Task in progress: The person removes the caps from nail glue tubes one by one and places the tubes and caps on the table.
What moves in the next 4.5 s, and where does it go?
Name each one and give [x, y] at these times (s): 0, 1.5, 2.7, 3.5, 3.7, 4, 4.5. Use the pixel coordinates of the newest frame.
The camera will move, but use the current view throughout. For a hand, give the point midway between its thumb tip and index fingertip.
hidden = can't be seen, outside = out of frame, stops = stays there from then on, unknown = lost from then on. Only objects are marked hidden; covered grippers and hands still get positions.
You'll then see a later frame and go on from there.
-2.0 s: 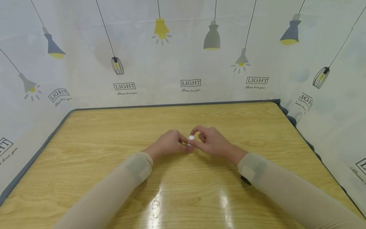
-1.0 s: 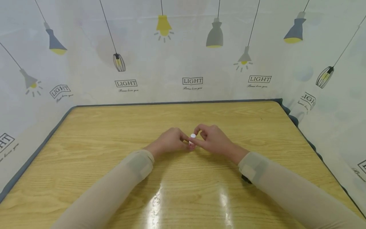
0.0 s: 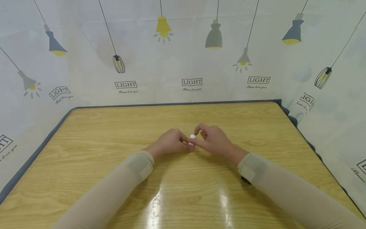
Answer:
white glue cap with brush: [193, 137] [196, 132] stops
right hand: [193, 137] [195, 132] stops

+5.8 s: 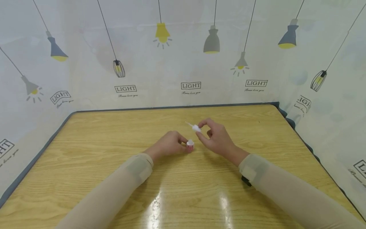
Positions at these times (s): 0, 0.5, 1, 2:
white glue cap with brush: [196, 128] [196, 129] [197, 139] [196, 141]
right hand: [198, 129] [195, 130] [196, 140] [196, 143]

